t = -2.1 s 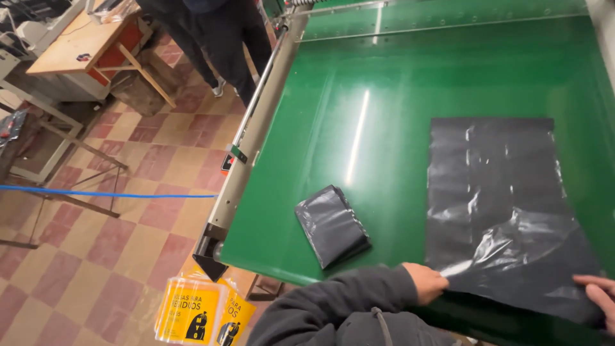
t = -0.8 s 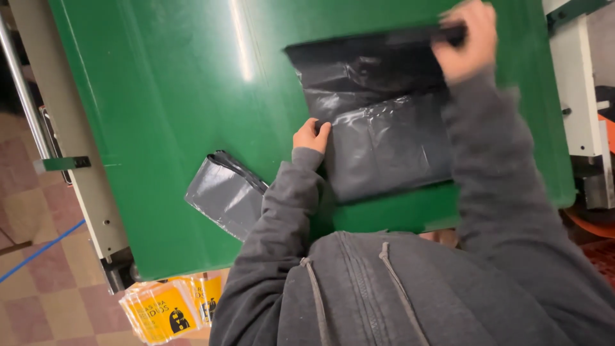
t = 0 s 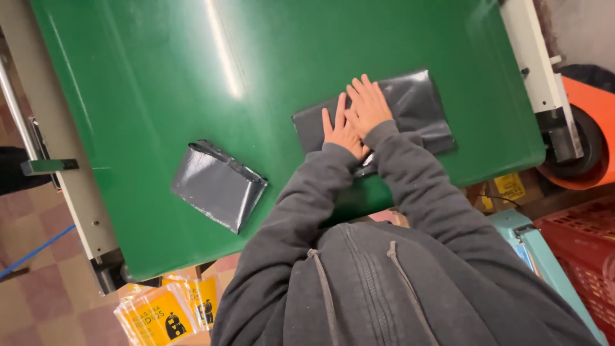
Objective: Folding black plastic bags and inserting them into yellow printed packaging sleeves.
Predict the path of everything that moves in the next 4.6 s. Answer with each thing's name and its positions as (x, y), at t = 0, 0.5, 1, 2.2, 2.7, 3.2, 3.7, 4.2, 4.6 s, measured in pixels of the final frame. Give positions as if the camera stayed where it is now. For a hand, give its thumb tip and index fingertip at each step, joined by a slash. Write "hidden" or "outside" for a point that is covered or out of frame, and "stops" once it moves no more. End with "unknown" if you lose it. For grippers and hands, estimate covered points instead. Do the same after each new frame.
black plastic bag: (394, 117) (374, 144) (393, 142) hidden hidden (351, 143) (360, 172) (324, 184) (317, 184)
yellow printed packaging sleeve: (157, 317) (157, 317) (157, 317) (147, 322) (147, 320) (102, 261) (263, 109) (269, 109) (275, 114)
left hand: (374, 138)/(366, 100) (354, 194)/(345, 191) (357, 127)/(341, 130) (195, 306)/(187, 307) (175, 308)/(177, 306) (166, 235)/(165, 228) (311, 135)/(307, 132) (317, 135)/(316, 127) (279, 159)/(273, 154)
right hand: (347, 108)/(344, 85) (367, 195)/(359, 175) (421, 161)/(413, 157) unknown

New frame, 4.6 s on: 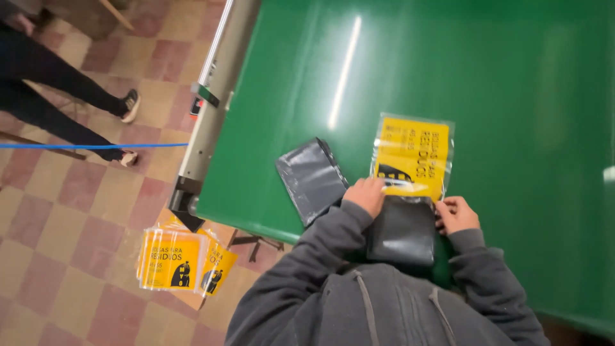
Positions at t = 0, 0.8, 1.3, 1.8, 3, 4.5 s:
black plastic bag: (402, 231) (402, 231) (408, 260) hidden hidden hidden
black plastic bag: (311, 180) (311, 180) (311, 180) (310, 180) (350, 192) (359, 217)
yellow printed packaging sleeve: (413, 159) (406, 174) (405, 225) (450, 171) hidden (426, 186)
yellow printed packaging sleeve: (173, 260) (173, 260) (173, 260) (173, 260) (170, 267) (299, 148)
left hand: (387, 194)/(385, 187) (380, 205)/(376, 199) (374, 244)/(372, 239) (335, 177)/(330, 165) (202, 268)/(195, 264) (325, 173)/(324, 170)
right hand: (436, 204)/(442, 202) (448, 208)/(447, 211) (474, 233)/(470, 237) (534, 188)/(530, 198) (355, 179)/(371, 171) (382, 216)/(385, 200)

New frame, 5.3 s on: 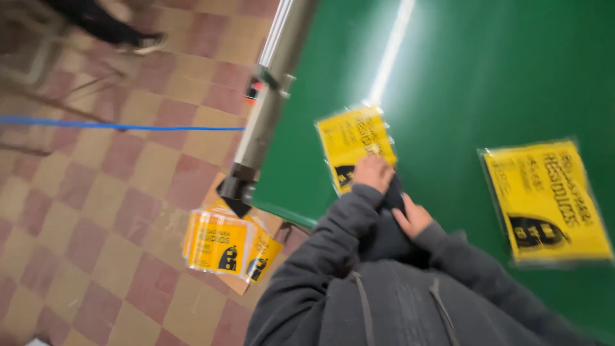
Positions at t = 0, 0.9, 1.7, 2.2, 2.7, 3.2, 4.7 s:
black plastic bag: (389, 226) (374, 213) (378, 252) (372, 181) (473, 172) hidden hidden
yellow printed packaging sleeve: (356, 147) (345, 150) (368, 209) (364, 178) (490, 166) (587, 202) hidden
left hand: (391, 171)/(389, 168) (341, 189)/(331, 186) (343, 243)/(343, 238) (339, 188)/(336, 183) (417, 160)/(413, 154) (544, 225)/(541, 211) (572, 341)/outside
right hand: (394, 211)/(402, 192) (402, 176)/(401, 174) (421, 236)/(422, 237) (443, 162)/(438, 170) (543, 148)/(555, 135) (596, 244)/(599, 237) outside

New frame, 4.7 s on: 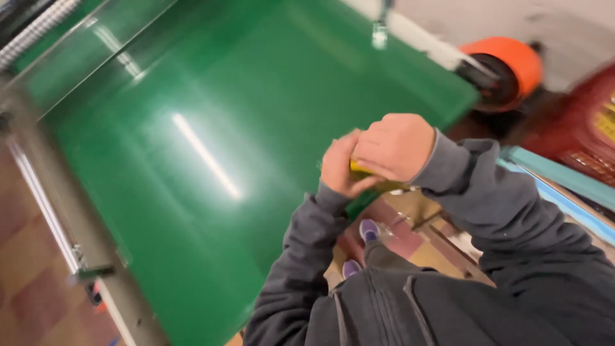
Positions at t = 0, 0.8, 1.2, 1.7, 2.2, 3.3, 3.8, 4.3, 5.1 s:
yellow printed packaging sleeve: hidden (534, 276) (550, 279) (589, 281) outside outside outside outside outside
yellow printed packaging sleeve: hidden (507, 254) (483, 245) (504, 230) (526, 226) (533, 218) stops
teal heat sealer: (562, 183) (562, 183) (562, 183) (562, 183) (562, 183) (562, 183) (562, 212) (543, 212) (552, 208)
left hand: (380, 175)/(352, 133) (503, 220)/(504, 219) (486, 199)/(481, 201) (520, 180)/(509, 179) (557, 219)/(553, 195) (582, 245)/(589, 211) outside outside (584, 320)/(612, 301)
right hand: (363, 159)/(365, 153) (570, 262)/(557, 255) (591, 267)/(586, 265) outside (595, 272)/outside (611, 256)/outside outside outside outside

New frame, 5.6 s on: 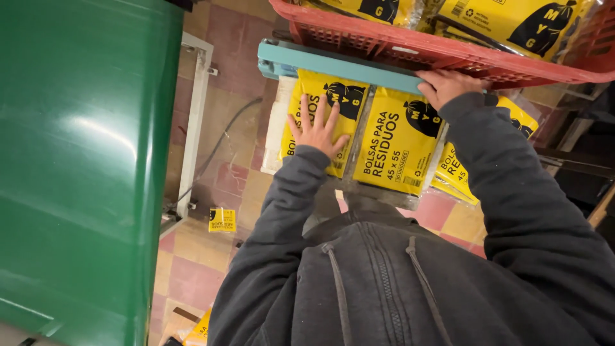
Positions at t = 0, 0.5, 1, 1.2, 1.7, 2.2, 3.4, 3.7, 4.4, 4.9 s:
yellow printed packaging sleeve: (398, 140) (398, 140) (398, 140) (398, 140) (403, 145) (352, 148) (343, 169) (345, 171) (367, 148) (368, 143)
yellow printed packaging sleeve: (324, 123) (324, 122) (323, 120) (323, 121) (334, 133) (333, 147) (333, 167) (335, 168) (319, 155) (289, 141)
teal heat sealer: (370, 75) (369, 73) (376, 72) (391, 77) stops
left hand: (348, 137)/(338, 106) (348, 146)/(330, 109) (345, 141)/(325, 106) (328, 124)/(296, 96) (325, 123)/(314, 113) (315, 136)/(310, 123) (319, 161)/(314, 144) (320, 163)/(316, 146) (292, 129)/(292, 125) (273, 117)/(260, 113)
right hand: (419, 84)/(419, 72) (420, 83)/(421, 71) (425, 83)/(427, 70) (424, 126)/(423, 118) (416, 136)/(423, 126) (365, 140)/(363, 134) (355, 138)/(353, 129) (360, 145)/(365, 134) (392, 119)/(394, 116) (416, 122)/(431, 114)

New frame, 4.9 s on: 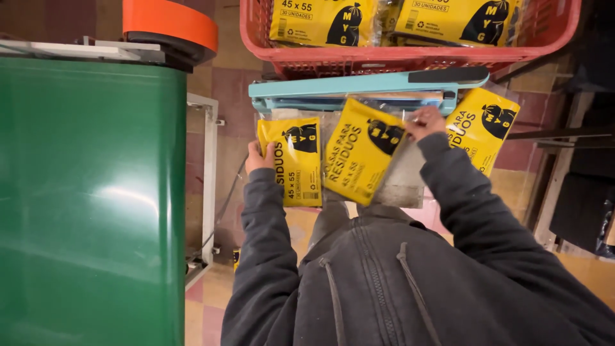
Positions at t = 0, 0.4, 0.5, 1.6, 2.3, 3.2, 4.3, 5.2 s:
yellow printed packaging sleeve: (365, 151) (372, 140) (378, 140) (375, 140) (375, 142) (373, 142) (367, 146) (354, 161)
yellow printed packaging sleeve: (291, 161) (299, 155) (299, 155) (299, 155) (299, 155) (299, 155) (303, 157) (305, 154)
teal heat sealer: (365, 88) (365, 88) (365, 88) (356, 84) (348, 87) (347, 87) (359, 84) (359, 84)
left hand: (272, 142)/(260, 142) (334, 140)/(328, 124) (362, 142)/(362, 122) (404, 145)/(394, 108) (400, 164)/(392, 126) (399, 171)/(389, 132) (296, 166)/(266, 152) (291, 153)/(286, 153)
right hand: (405, 122)/(417, 112) (405, 112)/(417, 95) (388, 126)/(395, 107) (410, 80)/(405, 73) (401, 82)/(397, 72) (399, 82)/(396, 72) (394, 118)/(397, 108) (373, 157)/(378, 145)

